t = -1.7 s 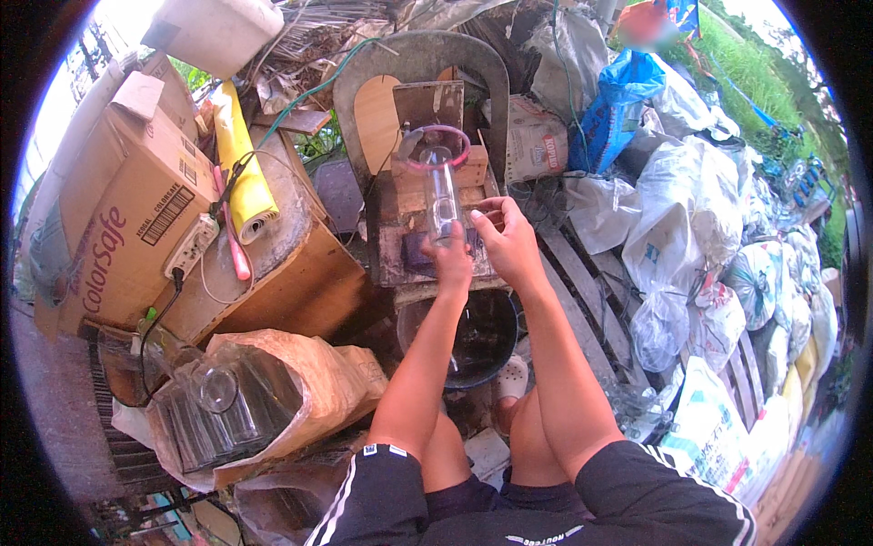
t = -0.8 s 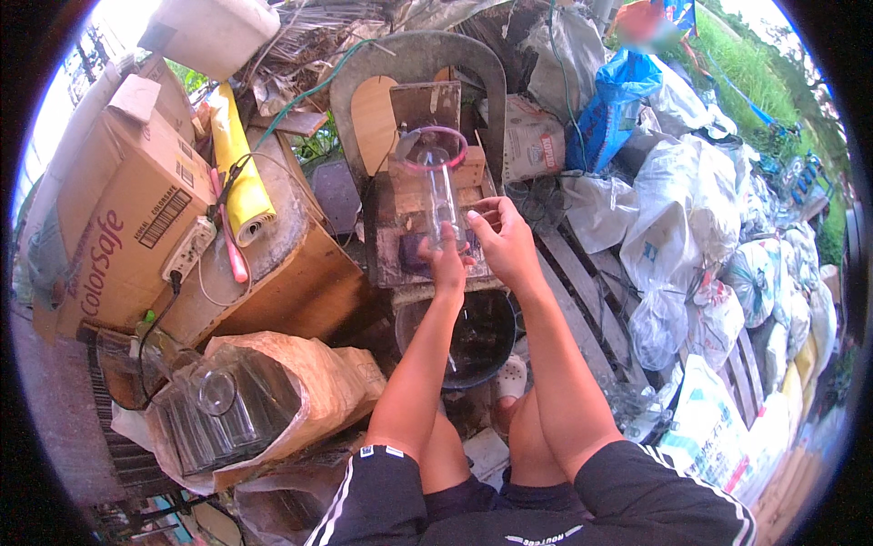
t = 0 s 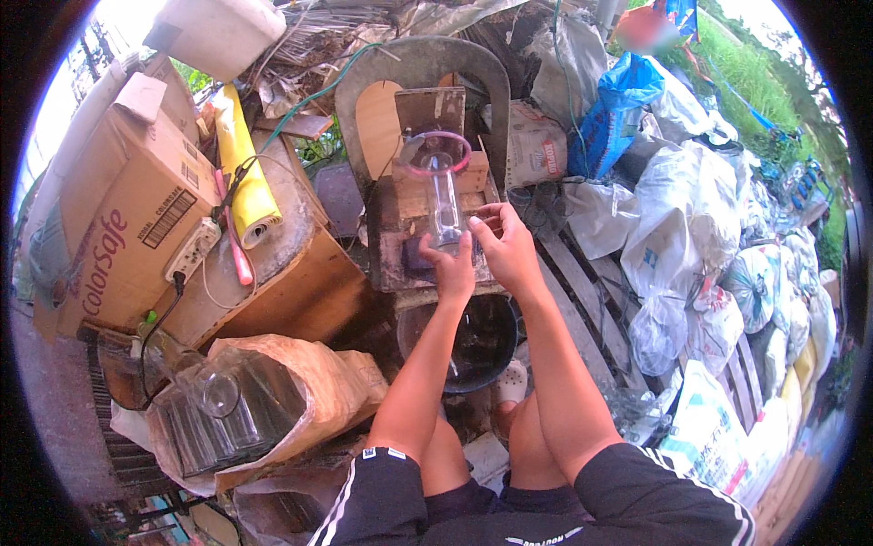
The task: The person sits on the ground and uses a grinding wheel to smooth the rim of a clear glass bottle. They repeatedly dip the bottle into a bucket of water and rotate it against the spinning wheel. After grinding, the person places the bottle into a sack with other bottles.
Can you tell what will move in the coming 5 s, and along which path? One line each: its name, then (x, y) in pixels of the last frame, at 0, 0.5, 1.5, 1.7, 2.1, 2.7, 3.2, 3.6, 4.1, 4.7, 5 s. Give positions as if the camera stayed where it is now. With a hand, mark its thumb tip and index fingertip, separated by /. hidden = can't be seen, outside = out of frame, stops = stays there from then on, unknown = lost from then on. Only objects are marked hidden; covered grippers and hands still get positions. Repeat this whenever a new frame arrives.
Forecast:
left hand: (459, 230)/(429, 234) (445, 229)/(447, 238) (439, 231)/(461, 232) (450, 228)/(437, 235) (432, 232)/(458, 226) (429, 231)/(458, 225) (445, 230)/(439, 238) (434, 233)/(458, 235) (438, 231)/(443, 235) (437, 233)/(466, 232) (452, 226)/(453, 238)

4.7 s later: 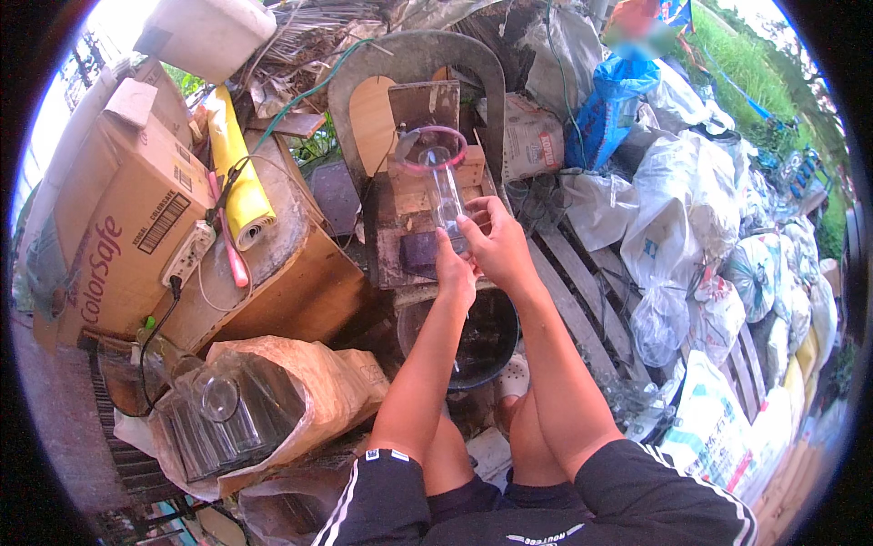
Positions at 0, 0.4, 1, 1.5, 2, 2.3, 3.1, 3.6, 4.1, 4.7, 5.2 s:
left hand: (434, 229)/(464, 227) (449, 221)/(451, 233) (442, 223)/(446, 231) (444, 224)/(445, 233) (438, 223)/(444, 228) (434, 224)/(454, 226) (439, 223)/(434, 233) (436, 224)/(447, 231) (440, 223)/(453, 235) (434, 225)/(442, 229) (433, 226)/(451, 229)

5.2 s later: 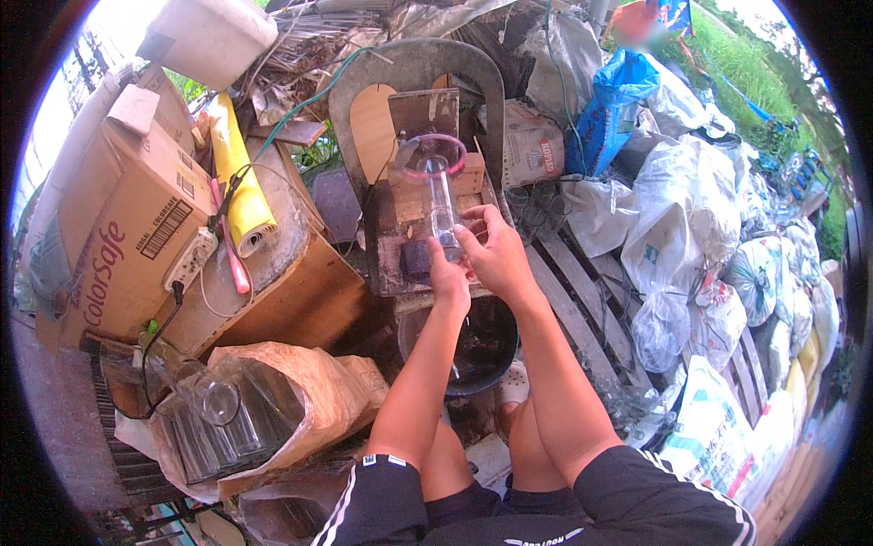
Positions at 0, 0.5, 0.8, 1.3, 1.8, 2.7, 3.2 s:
left hand: (433, 233)/(451, 236) (421, 237)/(459, 228) (436, 232)/(450, 239) (439, 232)/(441, 237) (443, 233)/(432, 241) (438, 235)/(448, 238) (440, 232)/(463, 229)

